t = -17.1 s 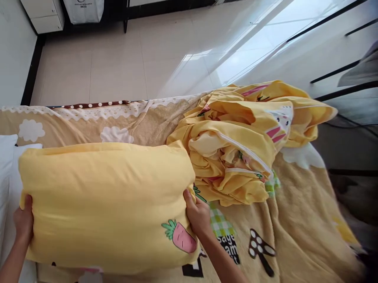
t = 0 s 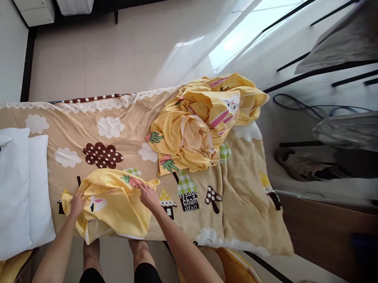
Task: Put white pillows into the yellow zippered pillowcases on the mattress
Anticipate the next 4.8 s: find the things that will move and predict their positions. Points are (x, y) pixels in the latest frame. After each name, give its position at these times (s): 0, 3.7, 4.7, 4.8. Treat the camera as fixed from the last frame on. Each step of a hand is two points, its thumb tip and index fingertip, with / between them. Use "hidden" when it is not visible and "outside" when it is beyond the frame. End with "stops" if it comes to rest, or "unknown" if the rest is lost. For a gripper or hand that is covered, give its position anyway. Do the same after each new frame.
yellow zippered bunny pillowcase: (112, 204) (110, 168) (111, 159) (111, 159)
right hand: (144, 195)/(136, 184) (169, 196)/(172, 196) (120, 173)/(120, 163) (105, 161)/(104, 152)

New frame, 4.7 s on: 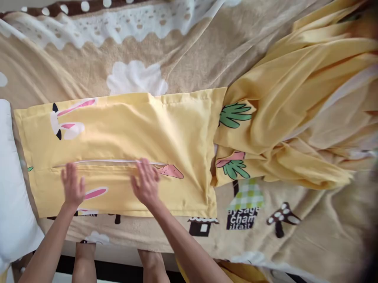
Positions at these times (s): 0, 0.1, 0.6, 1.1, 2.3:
yellow zippered bunny pillowcase: (121, 153) (121, 153) (124, 150) (123, 146) (137, 153)
left hand: (83, 177)/(75, 165) (97, 152)/(93, 137) (54, 121)/(41, 109) (54, 122)/(42, 110) (117, 161)/(122, 146)
right hand: (134, 175)/(137, 162) (110, 154)/(108, 139) (189, 120)/(202, 103) (184, 122)/(198, 106) (124, 174)/(123, 160)

